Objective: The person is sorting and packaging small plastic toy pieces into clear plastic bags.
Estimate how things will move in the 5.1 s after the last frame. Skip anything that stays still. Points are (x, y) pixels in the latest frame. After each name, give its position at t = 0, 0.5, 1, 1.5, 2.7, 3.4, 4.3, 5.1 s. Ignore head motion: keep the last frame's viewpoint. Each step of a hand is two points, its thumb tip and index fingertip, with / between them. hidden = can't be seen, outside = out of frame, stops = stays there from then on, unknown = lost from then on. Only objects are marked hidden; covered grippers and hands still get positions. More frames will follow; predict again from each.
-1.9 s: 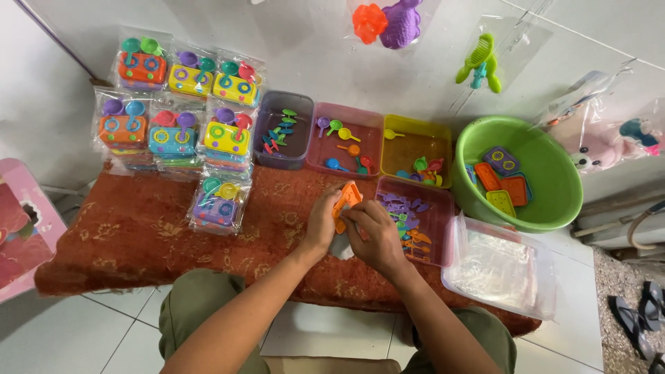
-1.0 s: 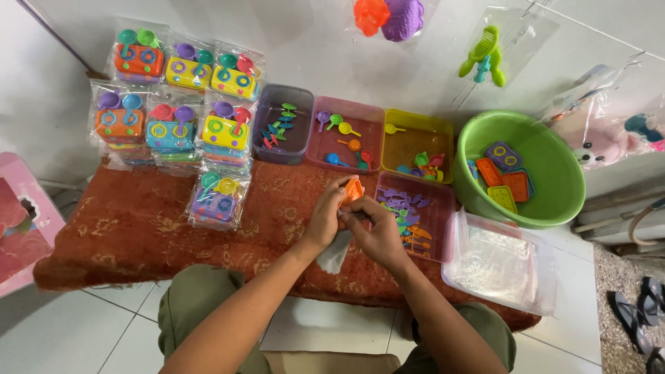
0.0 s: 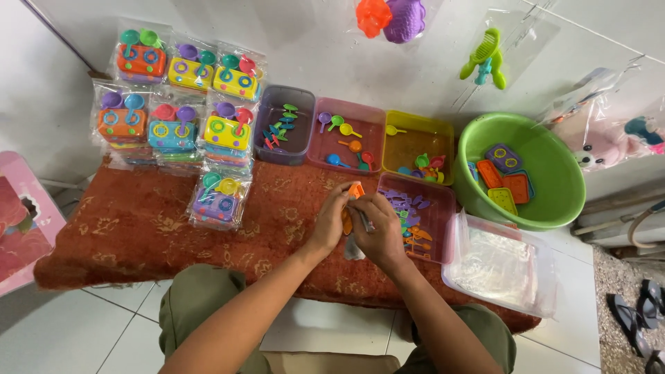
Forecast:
orange toy stove: (352, 203) (347, 202) (347, 201) (347, 197) (347, 196) (346, 195) (344, 199) (340, 196)
purple and white cloth: (355, 242) (357, 237) (344, 240) (337, 242) (358, 246) (344, 240) (345, 234) (334, 250)
left hand: (348, 195)/(361, 182) (345, 184)/(352, 175) (339, 188)/(352, 178) (341, 183)/(351, 177) (341, 191)/(354, 177) (338, 191)/(350, 179) (340, 186)/(358, 177) (334, 183)/(354, 176)
right hand: (352, 208)/(349, 205) (352, 208)/(353, 204) (349, 210)/(347, 209) (338, 221)/(332, 222) (352, 213)/(351, 210) (341, 218)/(339, 218) (351, 210)/(348, 207) (331, 228)/(332, 219)

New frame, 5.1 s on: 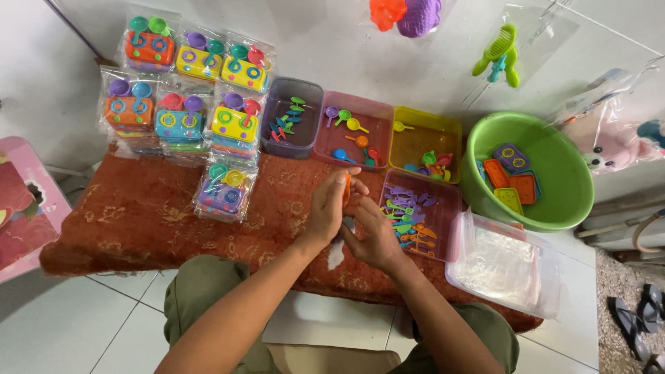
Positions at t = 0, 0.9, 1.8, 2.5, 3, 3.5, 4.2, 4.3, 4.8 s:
purple and white cloth: (339, 245) (340, 242) (358, 236) (348, 228) (344, 232) (349, 235) (346, 231) stops
left hand: (341, 178)/(361, 172) (319, 171)/(353, 172) (345, 176)/(357, 169) (338, 171)/(356, 175) (349, 172)/(364, 177) (341, 176)/(359, 180) (340, 178)/(360, 182) (335, 176)/(356, 181) (328, 170)/(352, 180)
right hand: (336, 224)/(337, 215) (341, 222)/(333, 218) (352, 211)/(345, 209) (341, 221)/(338, 217) (350, 216)/(347, 211) (349, 221)/(350, 214) (354, 213)/(347, 214) (355, 211)/(348, 213) (351, 208)/(343, 208)

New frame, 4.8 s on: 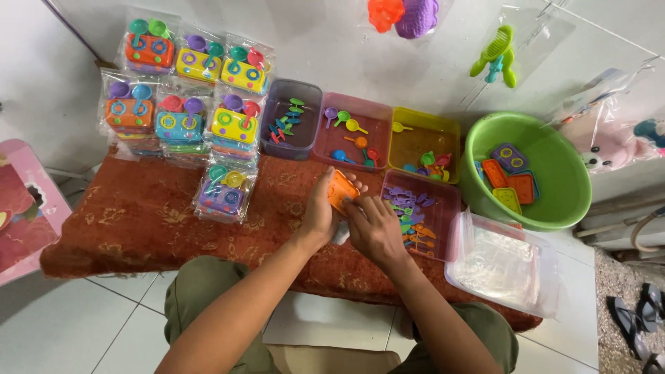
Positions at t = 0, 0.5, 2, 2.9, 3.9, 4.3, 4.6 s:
orange toy stove: (341, 192) (343, 192) (350, 203) (353, 206) (339, 188) (358, 193) (357, 204)
purple and white cloth: (342, 231) (354, 244) (360, 238) (356, 234) (355, 212) (360, 223) (366, 230)
left hand: (329, 169)/(353, 178) (338, 174)/(358, 182) (346, 180)/(362, 181) (351, 181)/(366, 182) (321, 168)/(338, 167) (350, 177)/(359, 185) (356, 176)/(374, 181)
right hand: (351, 206)/(343, 207) (346, 208)/(345, 208) (359, 207)/(354, 204) (361, 201)/(359, 197) (373, 197)/(373, 191) (374, 191)/(374, 187) (370, 195)/(367, 192)

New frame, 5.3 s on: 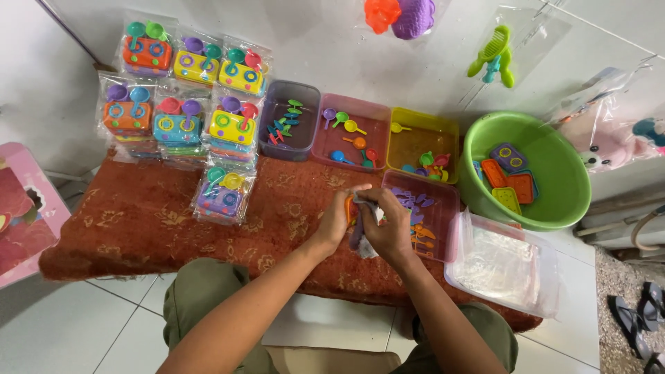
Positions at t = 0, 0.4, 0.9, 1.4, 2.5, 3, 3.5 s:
orange toy stove: (350, 210) (348, 196) (356, 195) (352, 200) (353, 205) (352, 200) (356, 204)
purple and white cloth: (362, 233) (347, 235) (350, 243) (357, 231) (364, 226) (360, 225) (366, 222)
left hand: (360, 180)/(374, 193) (336, 183)/(356, 175) (347, 192)/(366, 178) (345, 190)/(365, 177) (348, 187)/(372, 180) (342, 191)/(366, 173) (346, 193)/(370, 180)
right hand: (360, 201)/(358, 191) (347, 215)/(341, 207) (356, 210)/(357, 203) (360, 202)/(362, 197) (373, 196)/(368, 193) (366, 200)/(365, 194) (376, 201)/(378, 188)

